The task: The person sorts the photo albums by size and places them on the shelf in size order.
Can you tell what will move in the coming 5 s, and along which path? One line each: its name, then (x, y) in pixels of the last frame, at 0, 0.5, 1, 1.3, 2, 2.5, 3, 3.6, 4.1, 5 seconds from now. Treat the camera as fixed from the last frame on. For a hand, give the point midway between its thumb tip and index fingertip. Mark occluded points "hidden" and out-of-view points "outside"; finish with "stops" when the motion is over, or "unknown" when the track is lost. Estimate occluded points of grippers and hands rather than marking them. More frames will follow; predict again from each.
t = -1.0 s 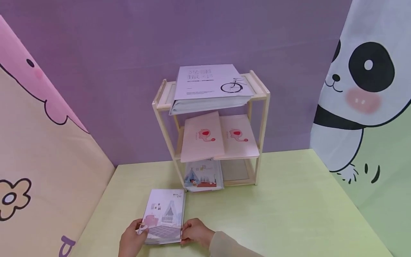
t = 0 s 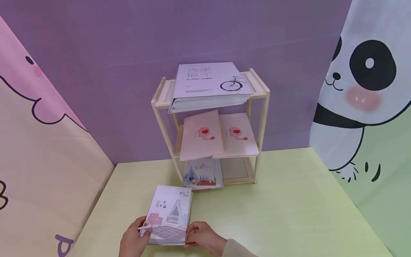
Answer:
small white photo album with pink armchair and tent illustration: (168, 214) (179, 208) (191, 200) (194, 199) (203, 195) (210, 184) (215, 172) (219, 167) (222, 165) (230, 167)
left hand: (145, 221) (157, 215) (169, 207) (172, 207) (181, 204) (189, 193) (194, 180) (198, 171) (202, 166) (210, 166)
right hand: (181, 235) (193, 226) (204, 218) (206, 217) (215, 214) (222, 200) (226, 189) (228, 177) (231, 169) (239, 172)

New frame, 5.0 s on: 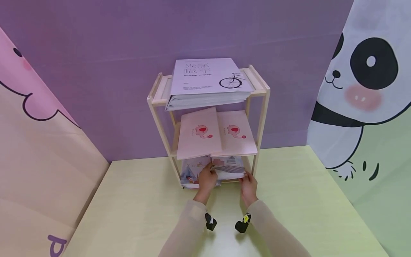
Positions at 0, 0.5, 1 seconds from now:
right hand: (237, 171) (240, 174) (242, 177)

